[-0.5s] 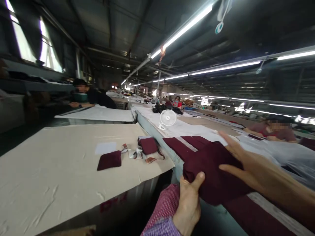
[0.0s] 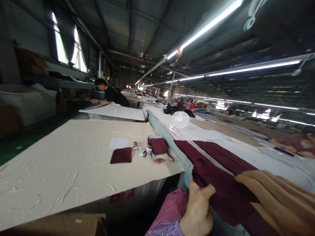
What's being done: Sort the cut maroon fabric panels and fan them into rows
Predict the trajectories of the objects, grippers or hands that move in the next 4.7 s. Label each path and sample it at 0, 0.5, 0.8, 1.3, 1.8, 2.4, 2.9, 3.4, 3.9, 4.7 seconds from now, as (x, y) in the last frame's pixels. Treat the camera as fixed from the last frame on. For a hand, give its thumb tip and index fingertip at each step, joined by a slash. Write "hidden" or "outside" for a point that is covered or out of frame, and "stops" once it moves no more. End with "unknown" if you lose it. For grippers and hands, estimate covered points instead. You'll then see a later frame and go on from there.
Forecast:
stack of maroon fabric panels: (224, 191) (251, 218) (233, 198) (237, 215) (234, 207) (236, 208) (222, 204) (227, 202) (235, 209) (226, 197)
left hand: (221, 179)/(211, 170) (221, 208)/(214, 165) (215, 176)/(215, 173) (218, 182)/(211, 175) (212, 179)/(205, 172) (216, 184)/(212, 176) (212, 180)/(207, 169) (203, 181)/(201, 173) (207, 173)/(206, 174) (208, 176)/(203, 164)
right hand: (249, 187)/(234, 178) (247, 199)/(245, 196) (245, 156)/(219, 155) (234, 177)/(218, 175) (234, 171)/(219, 162) (226, 170)/(217, 175) (232, 178)/(216, 177) (231, 172)/(221, 173) (223, 174)/(214, 163) (242, 191)/(232, 172)

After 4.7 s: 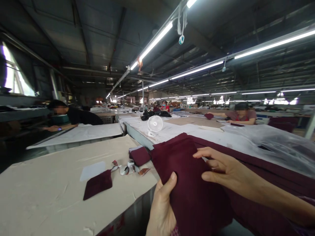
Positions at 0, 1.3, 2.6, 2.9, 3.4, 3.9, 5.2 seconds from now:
stack of maroon fabric panels: (192, 184) (195, 188) (195, 188) (196, 188) (195, 186) (195, 188) (193, 186)
left hand: (176, 171)/(174, 161) (185, 181)/(180, 169) (187, 180)/(182, 170) (188, 181)/(184, 170) (187, 180)/(182, 169) (188, 183)/(183, 171) (186, 179)/(182, 173)
right hand: (199, 173)/(192, 160) (199, 173)/(191, 159) (198, 173)/(203, 175) (200, 176)/(191, 158) (198, 170)/(199, 173) (199, 167)/(194, 150) (204, 170)/(202, 170)

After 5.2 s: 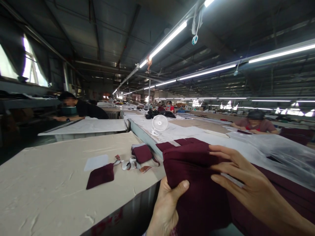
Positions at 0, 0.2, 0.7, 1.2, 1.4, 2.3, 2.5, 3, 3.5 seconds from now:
stack of maroon fabric panels: (198, 189) (197, 189) (195, 187) (196, 187) (197, 187) (198, 188) (199, 189) (197, 188) (192, 185)
left hand: (191, 181)/(186, 175) (191, 181)/(188, 174) (192, 180)/(189, 176) (192, 181)/(190, 175) (193, 182)/(191, 176) (196, 184)/(193, 180) (196, 185)/(193, 181) (189, 179)/(185, 172) (185, 173)/(181, 171)
right hand: (211, 175)/(207, 174) (211, 171)/(205, 168) (205, 166)/(204, 173) (208, 169)/(214, 173) (210, 163)/(215, 168) (213, 167)/(197, 170) (211, 166)/(199, 172) (208, 186)/(200, 177) (212, 178)/(203, 177)

